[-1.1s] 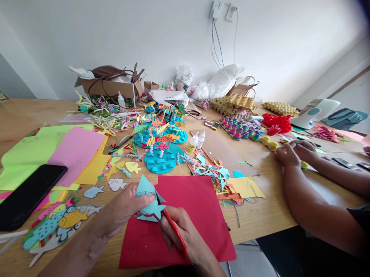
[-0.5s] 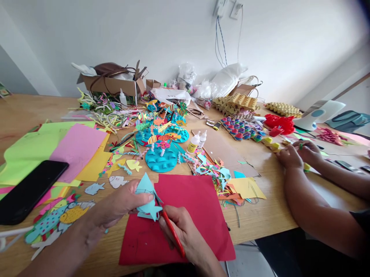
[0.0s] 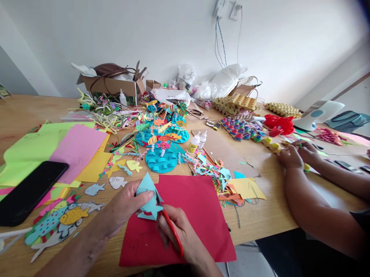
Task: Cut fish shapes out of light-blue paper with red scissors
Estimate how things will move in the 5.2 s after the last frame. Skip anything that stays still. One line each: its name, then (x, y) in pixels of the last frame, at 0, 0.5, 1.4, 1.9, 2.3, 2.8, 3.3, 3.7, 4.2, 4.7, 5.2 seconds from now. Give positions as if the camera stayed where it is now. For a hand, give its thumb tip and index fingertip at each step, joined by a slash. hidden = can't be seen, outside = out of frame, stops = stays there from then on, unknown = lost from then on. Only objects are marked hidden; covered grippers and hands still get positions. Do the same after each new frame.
left hand: (157, 192)/(149, 201) (159, 194)/(151, 201) (157, 196)/(150, 202) (156, 197)/(148, 204) (156, 190)/(155, 196) (154, 193)/(152, 201) (157, 194)/(154, 201) (156, 194)/(155, 202) (155, 197)/(152, 203) (155, 194)/(155, 200) (154, 193)/(152, 202)
right hand: (157, 214)/(163, 232) (157, 212)/(166, 234) (156, 217)/(168, 235) (156, 219)/(170, 234) (157, 213)/(166, 234) (156, 215)/(164, 236) (158, 211)/(166, 233) (156, 214)/(166, 236) (155, 217)/(170, 237) (155, 218)/(169, 233) (154, 216)/(166, 233)

